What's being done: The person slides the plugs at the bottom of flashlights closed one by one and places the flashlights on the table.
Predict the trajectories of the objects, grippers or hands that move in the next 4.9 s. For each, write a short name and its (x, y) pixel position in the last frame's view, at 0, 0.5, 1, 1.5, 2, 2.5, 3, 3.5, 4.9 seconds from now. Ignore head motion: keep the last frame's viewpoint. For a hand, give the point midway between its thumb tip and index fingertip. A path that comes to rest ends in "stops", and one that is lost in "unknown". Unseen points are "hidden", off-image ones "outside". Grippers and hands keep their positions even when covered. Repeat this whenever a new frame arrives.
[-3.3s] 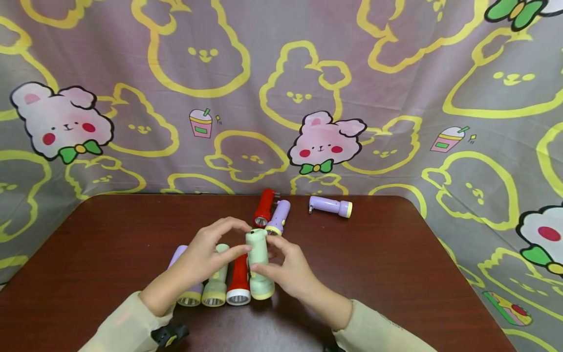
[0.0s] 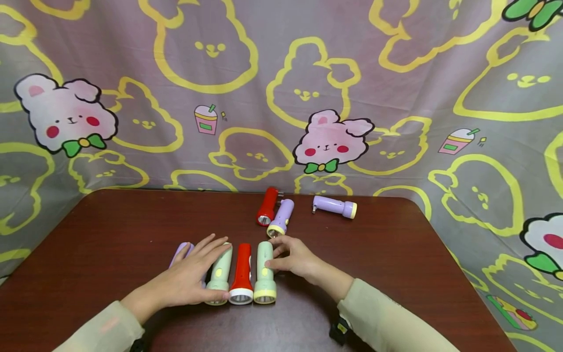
purple flashlight: (281, 217) (281, 217) (281, 217) (281, 217) (281, 217) (281, 220) (281, 221) (286, 221) (294, 223)
right hand: (266, 256) (268, 257) (283, 246) (293, 221) (292, 209) (287, 205) (281, 209) (285, 208) (293, 212)

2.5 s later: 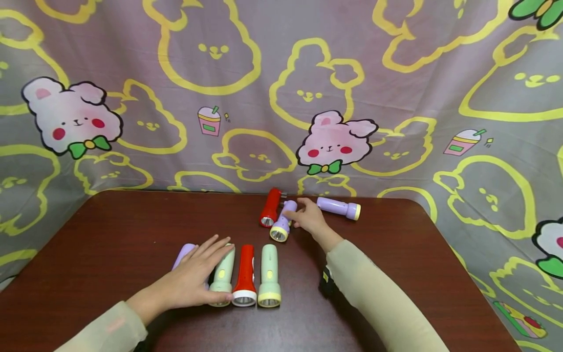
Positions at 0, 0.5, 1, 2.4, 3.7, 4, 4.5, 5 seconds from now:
purple flashlight: (284, 221) (284, 222) (288, 222) (297, 225) (303, 240) (302, 246) (296, 253) (286, 257)
right hand: (290, 206) (284, 211) (288, 209) (296, 213) (303, 226) (300, 232) (293, 238) (284, 242)

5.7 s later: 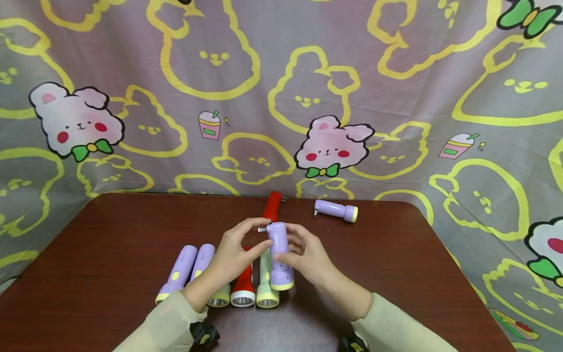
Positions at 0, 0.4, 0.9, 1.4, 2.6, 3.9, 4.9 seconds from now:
left hand: (271, 233) (271, 235) (268, 235) (268, 237) (272, 239) (265, 236) (242, 259)

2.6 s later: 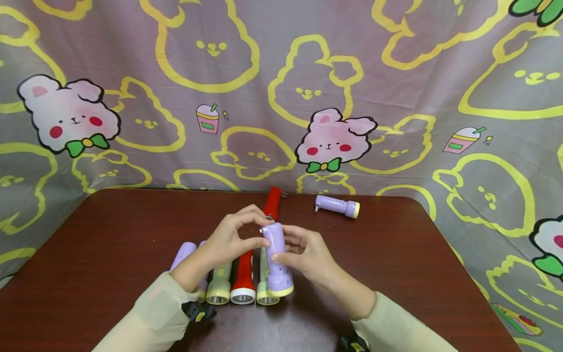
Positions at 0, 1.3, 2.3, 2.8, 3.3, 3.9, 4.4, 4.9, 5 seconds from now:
purple flashlight: (277, 258) (279, 256) (284, 256) (290, 257) (298, 261) (298, 267) (295, 268) stops
left hand: (272, 237) (265, 234) (241, 256) (244, 263) stops
right hand: (273, 243) (276, 239) (280, 240) (286, 243) (292, 244) (289, 251) stops

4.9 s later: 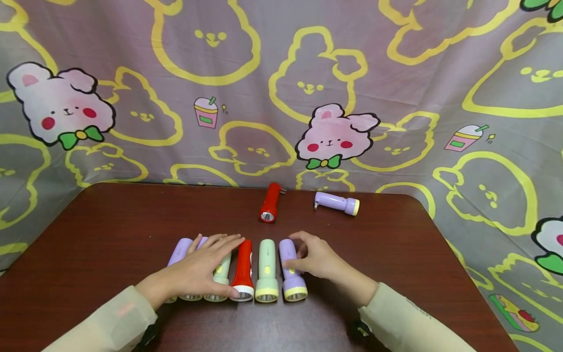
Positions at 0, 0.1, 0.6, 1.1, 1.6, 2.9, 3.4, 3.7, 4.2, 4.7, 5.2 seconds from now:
purple flashlight: (291, 269) (291, 269) (289, 271) (286, 270) (293, 289) stops
red flashlight: (270, 201) (270, 201) (270, 201) (270, 201) (270, 201) (270, 204) (272, 207) (279, 209) (285, 212) (291, 213) (301, 217)
right hand: (286, 252) (286, 252) (286, 254) (291, 245) (297, 223) (271, 196) (267, 203) (273, 205) (281, 207) (287, 209) (297, 211)

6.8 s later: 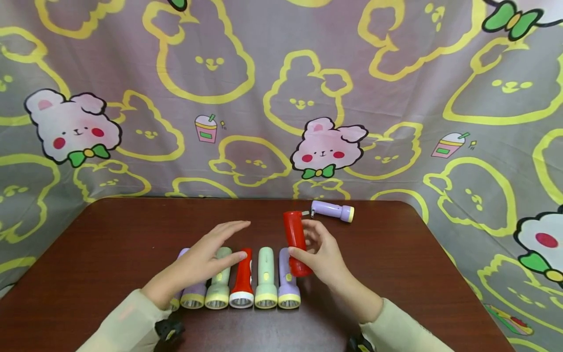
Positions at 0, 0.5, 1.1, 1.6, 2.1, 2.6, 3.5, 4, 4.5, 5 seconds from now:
red flashlight: (297, 243) (279, 254) (272, 258) (270, 258) (267, 261) (267, 264) (269, 264) (271, 266) (275, 267) (281, 264)
left hand: (249, 240) (267, 229) (270, 232) (269, 233) (265, 238) (265, 242) (262, 247) (265, 246) (256, 247) (239, 262)
right hand: (293, 237) (275, 247) (267, 250) (266, 250) (262, 255) (262, 258) (263, 258) (264, 258) (269, 260) (274, 257)

